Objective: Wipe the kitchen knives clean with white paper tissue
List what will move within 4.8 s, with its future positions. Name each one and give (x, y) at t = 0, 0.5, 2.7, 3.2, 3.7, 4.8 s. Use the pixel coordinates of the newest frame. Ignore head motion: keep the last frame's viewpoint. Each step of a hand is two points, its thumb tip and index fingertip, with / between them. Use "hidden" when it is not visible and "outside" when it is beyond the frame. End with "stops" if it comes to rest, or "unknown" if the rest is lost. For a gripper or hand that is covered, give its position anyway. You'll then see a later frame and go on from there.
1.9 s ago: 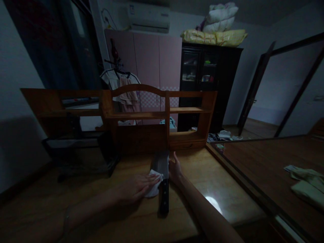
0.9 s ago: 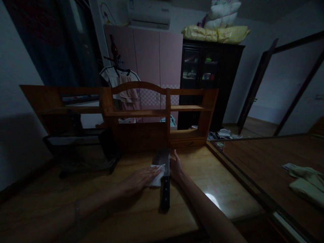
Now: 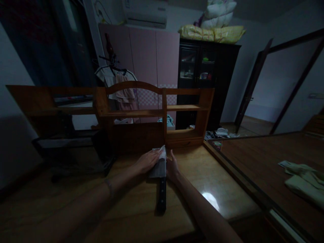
steel cleaver with black handle: (160, 174) (160, 175) (151, 157) (151, 157) (152, 159) (155, 161)
white paper tissue: (160, 153) (155, 157) (156, 170) (155, 170) (154, 172) (158, 172)
left hand: (159, 157)/(164, 151) (151, 161)/(156, 154) (154, 173)/(161, 169) (153, 171)/(160, 168) (153, 173)/(160, 170) (155, 178)/(163, 168)
right hand: (171, 150)/(160, 153) (171, 151)/(161, 156) (160, 149)/(156, 158) (156, 156)/(156, 153) (157, 154)/(155, 159) (160, 153)/(155, 159)

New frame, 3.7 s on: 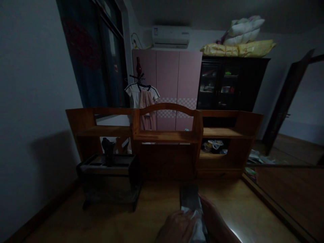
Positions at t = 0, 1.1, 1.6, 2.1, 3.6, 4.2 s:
steel cleaver with black handle: (191, 202) (194, 205) (201, 225) (203, 231) (196, 232) (198, 229)
white paper tissue: (195, 223) (202, 226) (194, 208) (198, 217) (182, 205) (170, 195)
left hand: (195, 226)/(202, 220) (200, 237)/(209, 221) (194, 224)/(197, 206) (202, 235)/(205, 215) (189, 217)/(186, 200) (175, 197)/(174, 194)
right hand: (199, 197)/(196, 203) (201, 194)/(193, 202) (201, 191)/(192, 195) (203, 192)/(193, 197) (191, 207)/(189, 198) (196, 205)/(193, 195)

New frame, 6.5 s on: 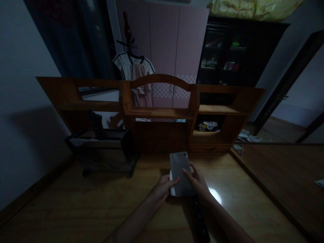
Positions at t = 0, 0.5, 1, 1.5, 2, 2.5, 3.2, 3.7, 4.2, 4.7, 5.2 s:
steel cleaver with black handle: (186, 187) (195, 179) (189, 183) (187, 185) (186, 187) (188, 188) (186, 189) stops
white paper tissue: (172, 184) (168, 172) (170, 176) (171, 181) (173, 183) (172, 182) (170, 181) (172, 181) (175, 181) (175, 177) (177, 178)
left hand: (180, 177)/(182, 175) (170, 168)/(173, 166) (168, 165)/(174, 165) (170, 168)/(176, 169) (170, 167)/(176, 169) unknown
right hand: (185, 170)/(185, 165) (195, 163)/(195, 160) (190, 166)/(189, 163) (188, 168)/(188, 164) (187, 169)/(187, 165) (187, 169)/(187, 165) (187, 170)/(187, 165) (185, 172)/(185, 167) stops

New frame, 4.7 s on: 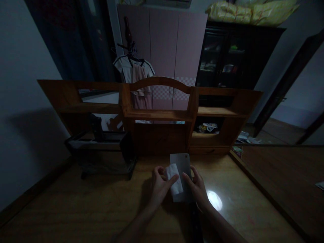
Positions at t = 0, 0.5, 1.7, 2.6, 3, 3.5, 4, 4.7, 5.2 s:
steel cleaver with black handle: (186, 192) (184, 193) (194, 191) (193, 193) (188, 201) (185, 211) (187, 205) (189, 198) (196, 189)
white paper tissue: (174, 180) (176, 181) (182, 189) (182, 192) (172, 178) (154, 162) (177, 173) (177, 169) (173, 174)
left hand: (175, 175)/(163, 168) (177, 177)/(178, 176) (185, 188)/(185, 185) (186, 190)/(186, 186) (176, 177)/(177, 175) (156, 161)/(155, 161) (176, 182)/(184, 171) (179, 184)/(181, 165) (170, 177)/(171, 166)
right hand: (185, 174)/(186, 168) (184, 174)/(185, 169) (196, 170)/(196, 165) (193, 171)/(193, 166) (185, 179)/(183, 171) (181, 187)/(179, 177) unknown

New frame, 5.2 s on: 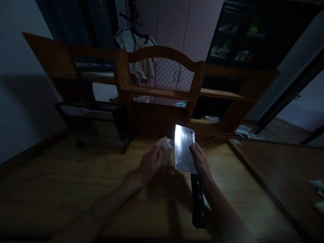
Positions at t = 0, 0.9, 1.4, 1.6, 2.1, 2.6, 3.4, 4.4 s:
steel cleaver with black handle: (188, 165) (178, 172) (175, 176) stops
white paper tissue: (167, 150) (157, 175) (157, 176) (159, 175) (161, 177) (161, 176) (157, 170) (152, 160)
left hand: (163, 152)/(166, 142) (171, 154)/(173, 157) (170, 152)/(170, 162) (170, 152)/(172, 160) (169, 152)/(174, 160) (167, 150)/(173, 157) (165, 148)/(170, 152) (160, 145)/(159, 146)
right hand: (192, 144)/(188, 143) (184, 150)/(175, 155) (180, 153)/(172, 160) (179, 152)/(171, 159) (179, 151)/(170, 158) (180, 152)/(173, 157) (182, 152)/(183, 143) (180, 153)/(179, 144)

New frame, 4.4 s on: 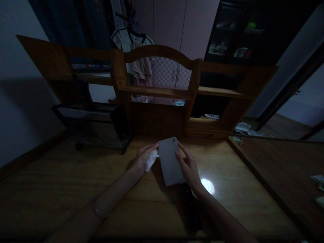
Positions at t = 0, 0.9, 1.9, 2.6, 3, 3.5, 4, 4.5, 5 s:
steel cleaver with black handle: (175, 175) (177, 174) (191, 170) (189, 172) (190, 171) (195, 151) (181, 162) (184, 154) (198, 148)
white paper tissue: (151, 159) (154, 169) (155, 161) (155, 162) (156, 162) (156, 161) (159, 143) (181, 165) (180, 183)
left hand: (159, 145)/(158, 145) (169, 154)/(171, 154) (157, 146)/(161, 152) (158, 147)/(162, 152) (159, 147)/(162, 153) (158, 149)/(160, 148) (159, 148)/(161, 141) (178, 175)/(190, 165) (181, 187)/(191, 191)
right hand: (178, 152)/(178, 143) (181, 151)/(181, 142) (190, 156)/(187, 140) (188, 159)/(184, 142) (192, 156)/(190, 142) (200, 143)/(196, 145) (183, 151)/(182, 150) (188, 149)/(186, 148) (204, 143)/(203, 142)

